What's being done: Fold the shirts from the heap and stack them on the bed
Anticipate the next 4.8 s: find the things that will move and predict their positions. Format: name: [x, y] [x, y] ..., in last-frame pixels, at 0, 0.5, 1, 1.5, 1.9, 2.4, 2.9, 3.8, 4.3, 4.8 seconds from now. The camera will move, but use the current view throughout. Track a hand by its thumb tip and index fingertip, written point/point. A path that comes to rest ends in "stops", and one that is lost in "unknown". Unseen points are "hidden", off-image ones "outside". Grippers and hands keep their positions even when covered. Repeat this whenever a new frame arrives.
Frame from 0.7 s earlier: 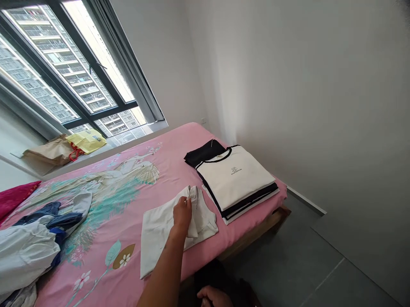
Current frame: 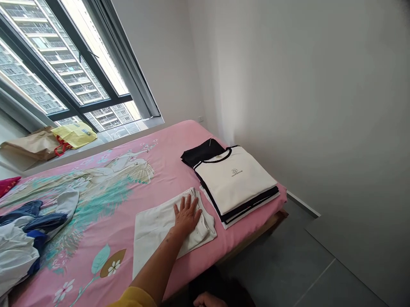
white T-shirt with black calligraphy: [170, 230] [171, 230] [172, 233] [176, 232] [176, 231] [176, 234] [173, 235] [174, 234] [175, 234] [175, 238]
left hand: [201, 210]/[198, 198] [195, 210]/[196, 200] [214, 234]/[206, 211] [162, 253]/[164, 237] [178, 246]/[174, 228] [153, 259]/[150, 242] [138, 242]/[132, 234] [141, 280]/[140, 277] [138, 286]/[137, 284] [138, 286]/[140, 283]

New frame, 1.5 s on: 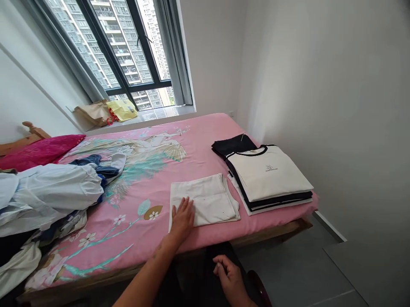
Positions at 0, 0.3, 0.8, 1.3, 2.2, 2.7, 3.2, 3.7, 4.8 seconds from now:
white T-shirt with black calligraphy: [204, 202] [202, 202] [202, 204] [200, 204] [200, 204] [201, 204] [199, 207] [197, 207] [172, 215]
left hand: [194, 212]/[196, 202] [206, 212]/[203, 198] [185, 215]/[182, 203] [173, 200]/[167, 194] [175, 227]/[174, 224] [173, 230]/[171, 228] [173, 230]/[173, 229] [169, 228]/[166, 230] [142, 260]/[141, 256]
right hand: [217, 262]/[213, 263] [214, 265]/[210, 265] [209, 266]/[208, 267] [211, 262]/[209, 263] [209, 260]/[207, 257] [179, 209]/[179, 209] [176, 191]/[174, 185] [174, 186]/[172, 184] [203, 227]/[197, 225]

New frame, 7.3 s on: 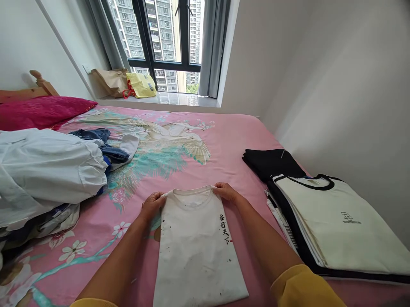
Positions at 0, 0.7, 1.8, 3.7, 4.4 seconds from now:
white T-shirt with black calligraphy: [197, 246] [196, 259] outside hidden hidden
left hand: [166, 198]/[166, 199] [182, 256]/[185, 233] outside outside/[237, 258] [359, 240]/[336, 236]
right hand: [213, 193]/[214, 192] [218, 244]/[216, 225] [237, 282]/[243, 291] unknown

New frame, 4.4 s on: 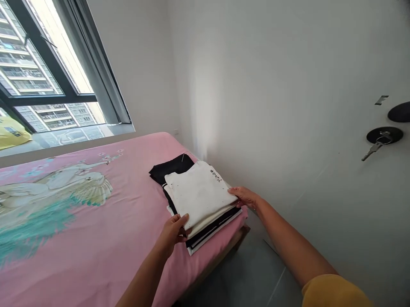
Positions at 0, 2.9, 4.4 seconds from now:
white T-shirt with black calligraphy: [199, 193] [198, 229] [198, 229]
right hand: [227, 191]/[227, 194] outside unknown

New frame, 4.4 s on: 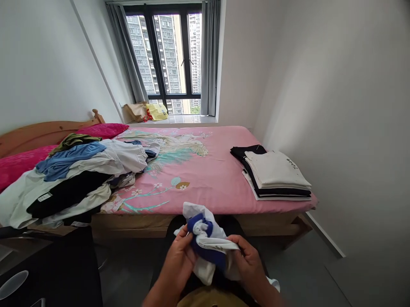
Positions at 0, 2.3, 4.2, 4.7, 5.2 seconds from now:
white shirt with blue collar and trim: [206, 241] [202, 245] [274, 240] [197, 203] [192, 199]
left hand: [198, 235]/[196, 226] [170, 227]/[176, 220] [187, 221]/[188, 226] [164, 163]/[162, 163] unknown
right hand: [229, 248]/[222, 246] [233, 222]/[224, 219] unknown

